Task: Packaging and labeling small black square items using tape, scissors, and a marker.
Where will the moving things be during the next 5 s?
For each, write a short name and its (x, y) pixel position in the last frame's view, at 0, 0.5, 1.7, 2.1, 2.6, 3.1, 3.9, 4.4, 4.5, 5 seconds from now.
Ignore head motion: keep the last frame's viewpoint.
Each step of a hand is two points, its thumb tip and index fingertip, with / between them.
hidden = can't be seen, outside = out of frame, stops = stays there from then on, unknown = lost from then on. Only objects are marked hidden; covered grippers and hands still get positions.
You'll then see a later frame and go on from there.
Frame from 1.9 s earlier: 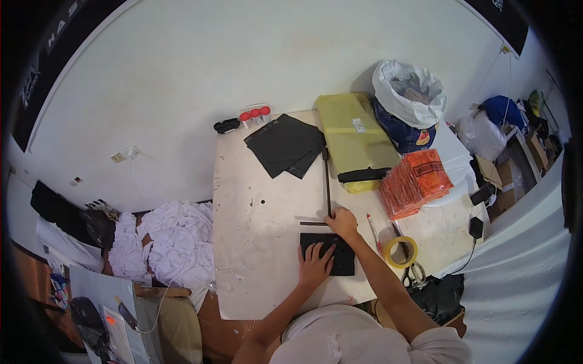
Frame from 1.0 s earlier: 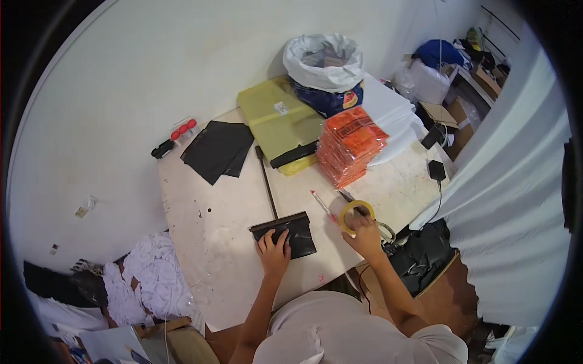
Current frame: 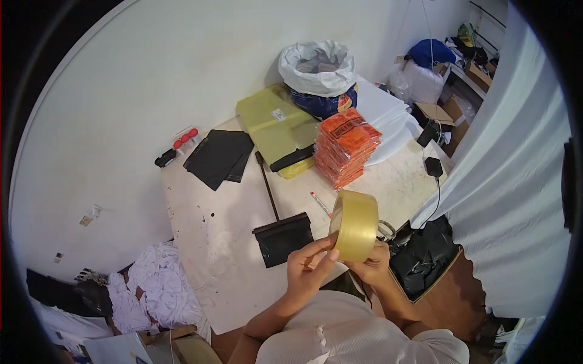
roll of clear yellowish tape: (354, 226) (348, 223) (329, 245) (346, 252) (351, 261) (350, 264) (349, 253) (349, 244) stops
strip of clear tape: hidden hidden hidden hidden hidden hidden (348, 232) (353, 220) (353, 219) (348, 215)
left hand: (333, 254)/(334, 236) (327, 232)/(335, 227) (318, 231)/(316, 229) (344, 243)/(340, 238) (338, 247)/(345, 226) (348, 261)/(351, 253) (348, 210)/(354, 215) (358, 193)/(364, 200) (358, 192)/(364, 197) (352, 188)/(359, 194)
right hand: (341, 262)/(341, 251) (335, 253)/(335, 242) (334, 275)/(331, 265) (350, 263)/(344, 257) (354, 273)/(352, 268) (351, 271)/(349, 266) (350, 265)/(349, 264) (364, 247)/(359, 247) (365, 239)/(359, 239) (374, 240)/(379, 228)

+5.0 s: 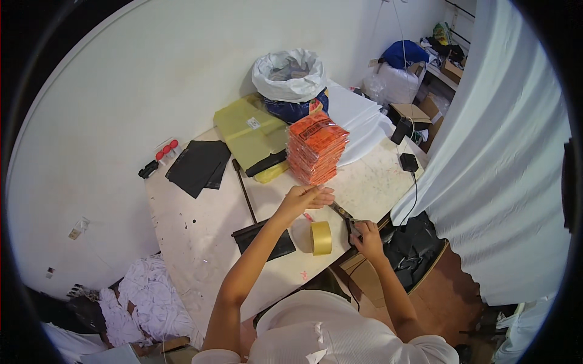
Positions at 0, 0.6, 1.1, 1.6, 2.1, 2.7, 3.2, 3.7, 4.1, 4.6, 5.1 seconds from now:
roll of clear yellowish tape: (321, 238) (320, 242) (318, 243) (320, 237) (322, 239) (323, 254) (322, 243) (321, 243) (319, 246) (320, 243) (320, 256)
large metal scissors: (349, 218) (346, 217) (346, 217) (346, 217) (346, 217) (350, 219) (369, 223) (372, 232) (365, 227) (360, 225) (362, 220)
strip of clear tape: (320, 212) (313, 212) (312, 213) (311, 212) (305, 209) (318, 220) (318, 212) (323, 208) (324, 208) (323, 205) (302, 190)
left hand: (321, 185)/(330, 191) (307, 177)/(316, 183) (304, 183)/(312, 188) (303, 186)/(310, 187) (287, 178)/(294, 179) (316, 177)/(329, 190) (322, 174)/(334, 186) (328, 169)/(339, 180) (330, 169)/(341, 180) (329, 167)/(340, 179) (280, 163)/(308, 172)
right hand: (352, 237)/(357, 225) (323, 252)/(327, 252) (323, 255)/(326, 252) (325, 246)/(327, 247) (325, 251)/(326, 249) (360, 237)/(362, 228) (383, 241)/(384, 228) (402, 258)/(402, 236) (389, 251)/(390, 230) (388, 244)/(385, 228) (371, 240)/(374, 229)

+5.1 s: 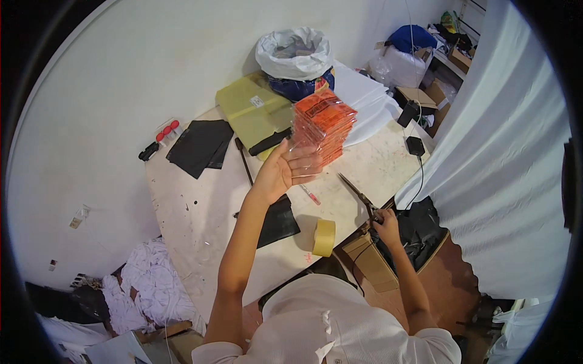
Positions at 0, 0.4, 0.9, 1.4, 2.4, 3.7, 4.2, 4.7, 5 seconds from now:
roll of clear yellowish tape: (323, 238) (323, 247) (354, 190) (348, 191) stops
large metal scissors: (366, 202) (354, 198) stops
strip of clear tape: (306, 169) (279, 191) (262, 212) (272, 230) (263, 212) (265, 216) (262, 213) (266, 211) hidden
left hand: (283, 140)/(313, 151) (253, 168)/(280, 170) (232, 197)/(256, 191) (231, 227)/(261, 208) (245, 231)/(244, 222) (250, 224)/(239, 224) (264, 229)/(255, 216) (245, 222)/(234, 212) (255, 210)/(246, 211)
right hand: (375, 222)/(378, 212) (329, 238)/(324, 242) (344, 204)/(346, 202) (291, 206)/(281, 223) (285, 202)/(284, 199) (288, 209)/(288, 203) (267, 232)/(258, 215) (302, 228)/(304, 212) (283, 239)/(279, 227)

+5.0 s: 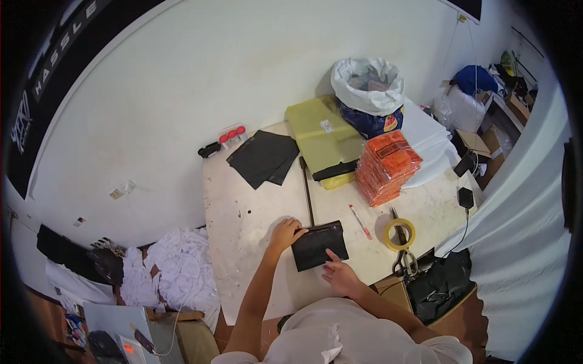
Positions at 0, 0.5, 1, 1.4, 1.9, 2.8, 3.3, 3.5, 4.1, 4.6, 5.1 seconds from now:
black plastic packet: (320, 247) (331, 256) (328, 263) (330, 266) (335, 266) (331, 277) stops
left hand: (307, 231)/(299, 229) (303, 223)/(295, 221) (319, 252)/(322, 251) (322, 254)/(322, 255) (325, 255)/(325, 257) (312, 265)/(314, 265) (307, 268)/(316, 262) (304, 271)/(312, 269) (308, 267)/(309, 268) (309, 268)/(303, 273) (309, 272)/(312, 270)
right hand: (328, 264)/(326, 252) (339, 269)/(339, 260) (344, 259)/(350, 232) (338, 254)/(335, 253) (346, 252)/(342, 250) (351, 262)/(347, 263) (356, 265)/(344, 260) (354, 266)/(343, 264) (350, 263)/(344, 264) (353, 251)/(347, 250) (348, 254)/(350, 261)

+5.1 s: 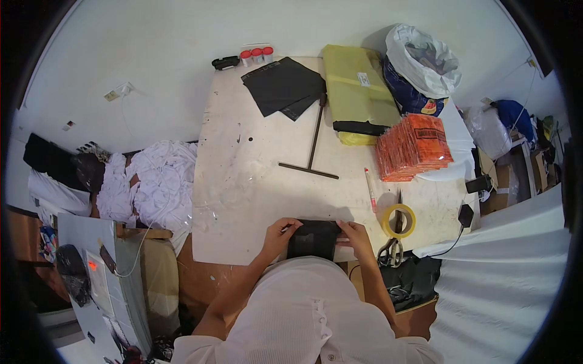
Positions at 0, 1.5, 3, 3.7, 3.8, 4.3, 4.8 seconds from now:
black plastic packet: (314, 239) (313, 219) (309, 211) (305, 213) (306, 212) (302, 214) (302, 214)
metal T-handle wrench: (315, 139) (315, 139) (319, 152) (315, 157) stops
roll of clear yellowish tape: (398, 221) (398, 221) (398, 221) (398, 221) (398, 221) (385, 209) (340, 192)
left hand: (294, 226)/(298, 225) (290, 204)/(295, 189) (314, 213)/(319, 201) (309, 216)/(313, 203) (311, 218)/(314, 204) (346, 237)/(354, 209) (342, 222)/(348, 207)
right hand: (340, 221)/(339, 229) (335, 207)/(340, 200) (315, 176)/(322, 179) (347, 214)/(354, 205) (377, 232)/(381, 220) (386, 227)/(397, 216) (347, 217)/(362, 212)

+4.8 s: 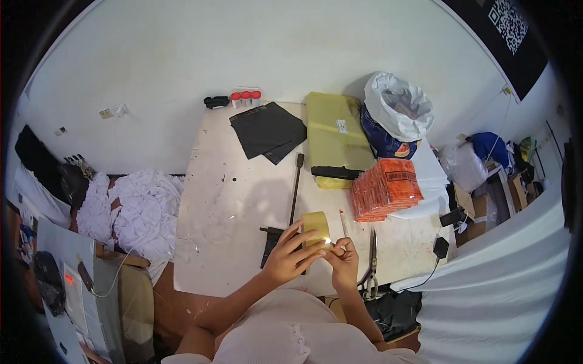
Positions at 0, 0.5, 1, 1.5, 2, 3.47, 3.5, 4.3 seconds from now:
roll of clear yellowish tape: (315, 230) (317, 237) (305, 243) (298, 250) (301, 276) (303, 259) (303, 261) (335, 263)
left hand: (317, 257)/(323, 243) (317, 258)/(322, 250) (303, 255)/(308, 251) (295, 259)/(301, 255) (304, 267)/(309, 262) (291, 220)/(291, 221) (288, 217)/(288, 218) (348, 257)/(349, 254)
right hand: (322, 253)/(336, 248) (325, 255)/(337, 252) (311, 256)/(325, 254) (305, 257)/(312, 246) (317, 269)/(317, 263) (307, 269)/(313, 269) (306, 273)/(313, 273) (363, 280)/(370, 278)

